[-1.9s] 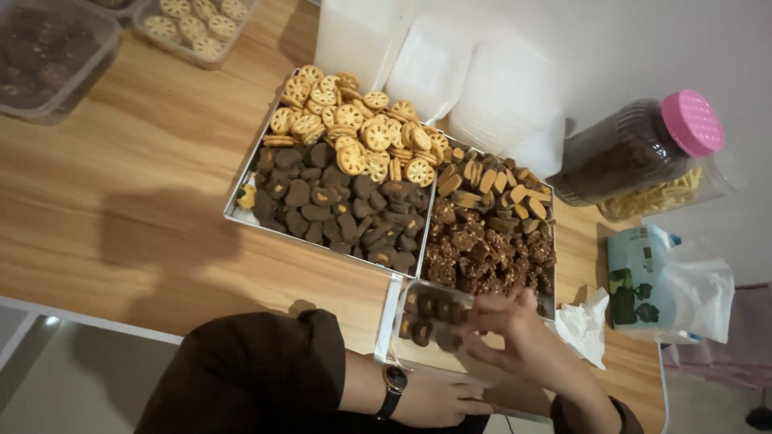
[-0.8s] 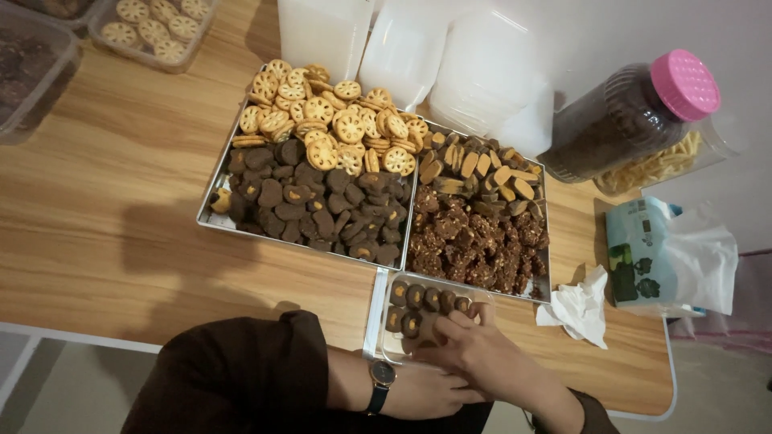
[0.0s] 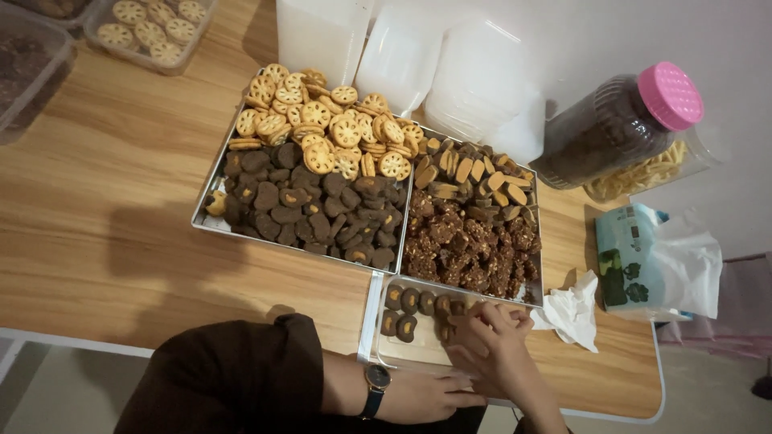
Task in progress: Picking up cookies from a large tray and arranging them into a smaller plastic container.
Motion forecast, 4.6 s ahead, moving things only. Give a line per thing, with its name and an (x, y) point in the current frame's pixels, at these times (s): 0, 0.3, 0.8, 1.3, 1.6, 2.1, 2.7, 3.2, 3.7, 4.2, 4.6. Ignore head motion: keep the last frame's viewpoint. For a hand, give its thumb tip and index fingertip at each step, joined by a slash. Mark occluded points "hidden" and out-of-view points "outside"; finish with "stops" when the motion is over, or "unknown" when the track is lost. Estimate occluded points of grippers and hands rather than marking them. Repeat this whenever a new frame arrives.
round chocolate cookie with nut topping: (448, 333) (448, 337) (436, 337) (423, 330) stops
right hand: (456, 348)/(461, 331) (454, 355)/(465, 334) (441, 352)/(447, 331) (426, 342)/(432, 322) (461, 329)/(462, 312) (452, 320)/(453, 299) (468, 326)/(467, 311) (462, 318)/(465, 307) (445, 302)/(442, 290) (368, 272)/(372, 250) (362, 264)/(365, 250)

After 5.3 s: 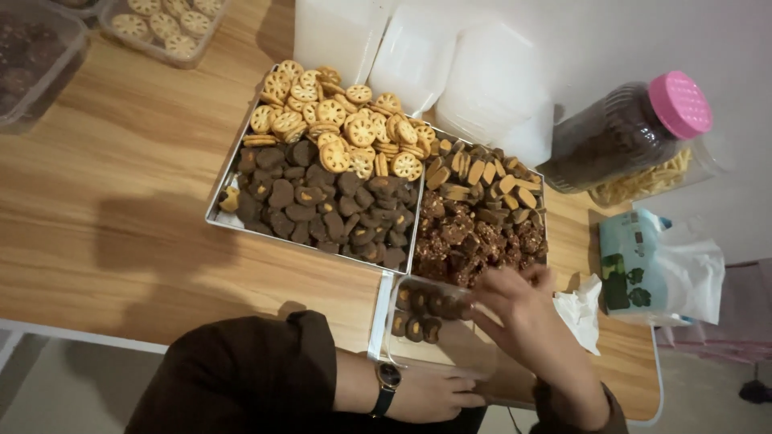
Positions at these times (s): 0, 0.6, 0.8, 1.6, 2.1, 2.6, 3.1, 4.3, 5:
round chocolate cookie with nut topping: (456, 306) (452, 342) (453, 342) (447, 331) stops
left hand: (457, 412)/(452, 409) (459, 408)/(481, 399) (456, 405)/(466, 402) (455, 404)/(466, 400) (456, 404)/(465, 401) (452, 401)/(452, 402) (462, 399)/(470, 400) (459, 409)/(453, 406) (457, 409)/(452, 407)
right hand: (460, 314)/(461, 305) (467, 335)/(457, 329) (471, 355)/(469, 342) (465, 337)/(466, 343) (464, 341)/(460, 333) (456, 366)/(433, 341) (449, 372)/(421, 341) (422, 280)/(415, 262) (399, 215)/(406, 215)

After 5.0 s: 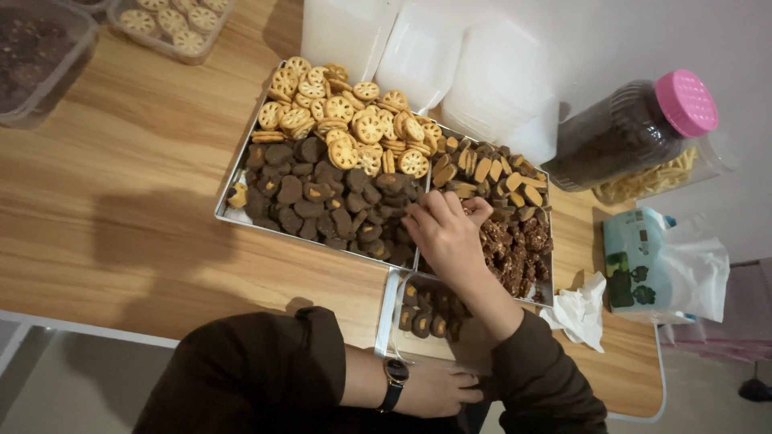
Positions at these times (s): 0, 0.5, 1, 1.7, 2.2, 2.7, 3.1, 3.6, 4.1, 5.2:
round chocolate cookie with nut topping: hidden (406, 220) (474, 273) (468, 330) (466, 333) (463, 329) (463, 328) (462, 328) (463, 326) hidden
right hand: (406, 211)/(413, 212) (407, 212)/(410, 216) (482, 289)/(492, 285) (484, 342)/(489, 346) (484, 348)/(481, 333) (478, 341)/(475, 325) (479, 338)/(477, 321) (458, 340)/(471, 317) (471, 339)/(480, 322) (459, 337)/(461, 312)

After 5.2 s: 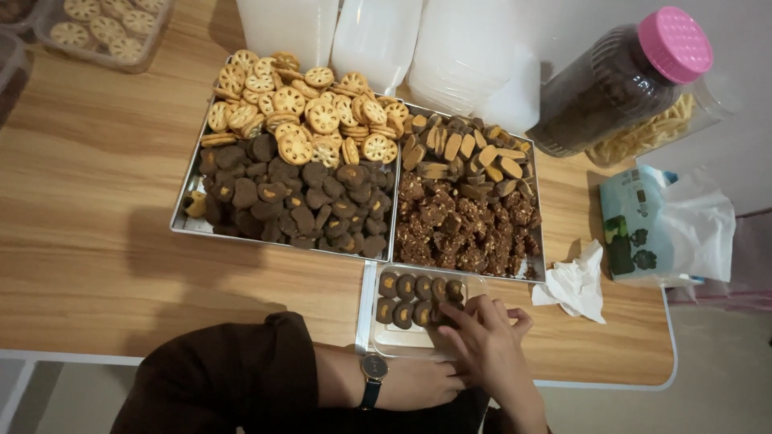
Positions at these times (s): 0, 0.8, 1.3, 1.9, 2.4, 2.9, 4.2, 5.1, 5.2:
round chocolate cookie with nut topping: hidden hidden hidden hidden hidden (376, 246) (397, 336) stops
left hand: (448, 389)/(454, 387) (451, 389)/(451, 390) (449, 391)/(451, 390) (448, 393)/(453, 390) (454, 395)/(462, 390) (458, 392)/(458, 391) (461, 391)/(466, 384) (460, 385)/(487, 380) (459, 387)/(487, 381)
right hand: (442, 330)/(442, 304) (416, 341)/(414, 309) (406, 335)/(405, 297) (390, 331)/(393, 293) (404, 323)/(401, 286) (372, 245)/(379, 231) (399, 338)/(406, 339) (404, 327)/(383, 325) (402, 331)/(384, 326)

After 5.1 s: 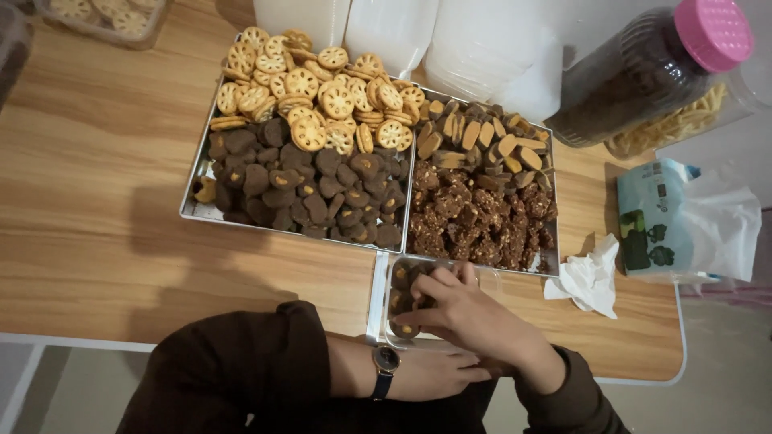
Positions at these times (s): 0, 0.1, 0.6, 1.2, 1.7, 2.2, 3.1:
round chocolate cookie with nut topping: (405, 327) (406, 327) (404, 327) (452, 328) (461, 331) (464, 331) (466, 328)
left hand: (468, 378)/(496, 374) (467, 380)/(495, 375) (462, 379)/(489, 373) (461, 383)/(471, 378) (457, 383)/(457, 379) (457, 383)/(462, 377) (461, 382)/(498, 373)
right hand: (416, 322)/(395, 320) (414, 326)/(395, 321) (415, 326)/(392, 320) (461, 339)/(441, 333) (467, 337)/(452, 332) (490, 321)/(487, 320) (472, 357)/(463, 337)

